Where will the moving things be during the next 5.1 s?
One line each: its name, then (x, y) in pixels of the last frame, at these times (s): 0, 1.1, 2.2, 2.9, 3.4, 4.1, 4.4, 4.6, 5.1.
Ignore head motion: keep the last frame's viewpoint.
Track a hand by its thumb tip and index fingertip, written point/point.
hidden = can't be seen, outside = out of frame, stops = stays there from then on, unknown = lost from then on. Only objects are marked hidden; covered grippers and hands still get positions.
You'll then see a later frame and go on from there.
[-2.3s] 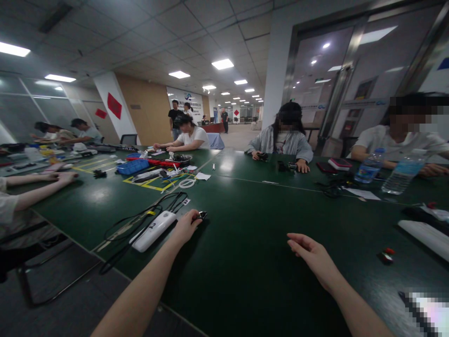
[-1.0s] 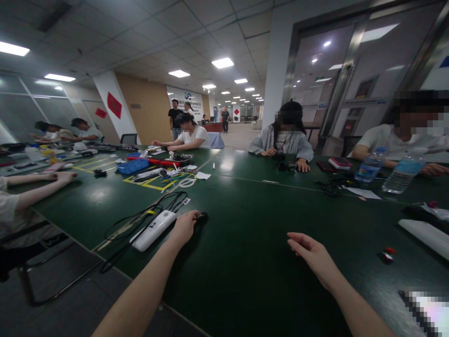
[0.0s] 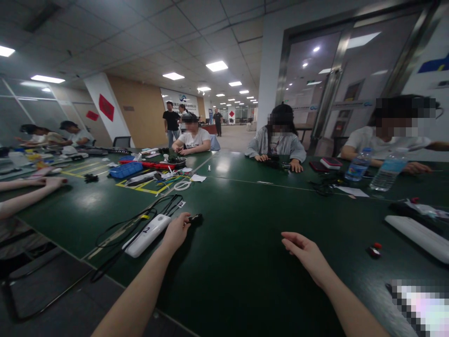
small black clamp mount: (196, 220) (274, 247) (268, 244) (267, 245) (268, 245) (275, 246) (273, 242) (274, 243) (256, 247)
small metal screw: hidden hidden (278, 240) (297, 228) (295, 230) (281, 235) (277, 238) (276, 239) hidden
left hand: (188, 224)/(190, 215) (264, 251)/(268, 246) (266, 253)/(266, 233) (266, 253)/(268, 237) (266, 252)/(270, 242) (269, 252)/(271, 247) (270, 240)/(272, 234) (274, 245)/(276, 241) (254, 239)/(256, 239)
right hand: (287, 241)/(283, 235) (279, 256)/(275, 236) (281, 245)/(278, 238) (300, 232)/(298, 224) (298, 232)/(294, 225) (284, 241)/(284, 233) (280, 244)/(282, 242) (278, 244)/(279, 243) (292, 235)/(287, 234)

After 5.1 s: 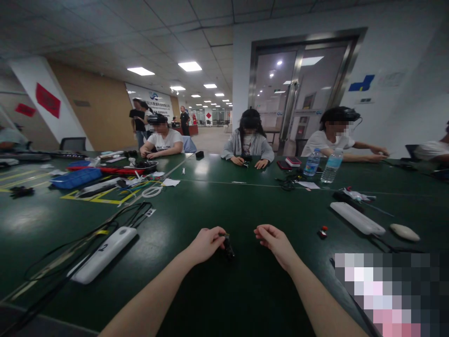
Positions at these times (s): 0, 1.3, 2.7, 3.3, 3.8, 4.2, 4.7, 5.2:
small black clamp mount: (229, 246) (162, 228) (170, 233) stops
left hand: (226, 238)/(228, 239) (155, 222)/(158, 223) (165, 233)/(166, 234) (165, 232)/(166, 234) (166, 232)/(166, 234) (165, 233)/(165, 236) (164, 236)/(165, 237) (165, 239)/(167, 233)

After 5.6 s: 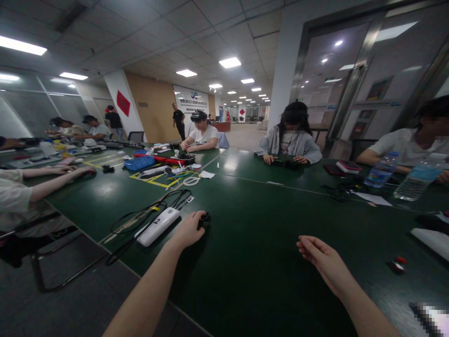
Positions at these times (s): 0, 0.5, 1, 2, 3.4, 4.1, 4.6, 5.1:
small black clamp mount: (205, 220) (205, 217) (202, 219) (202, 219) (214, 223) (209, 228) (212, 221) (213, 225)
left hand: (202, 228)/(207, 214) (206, 223)/(207, 221) (192, 205)/(192, 203) unknown

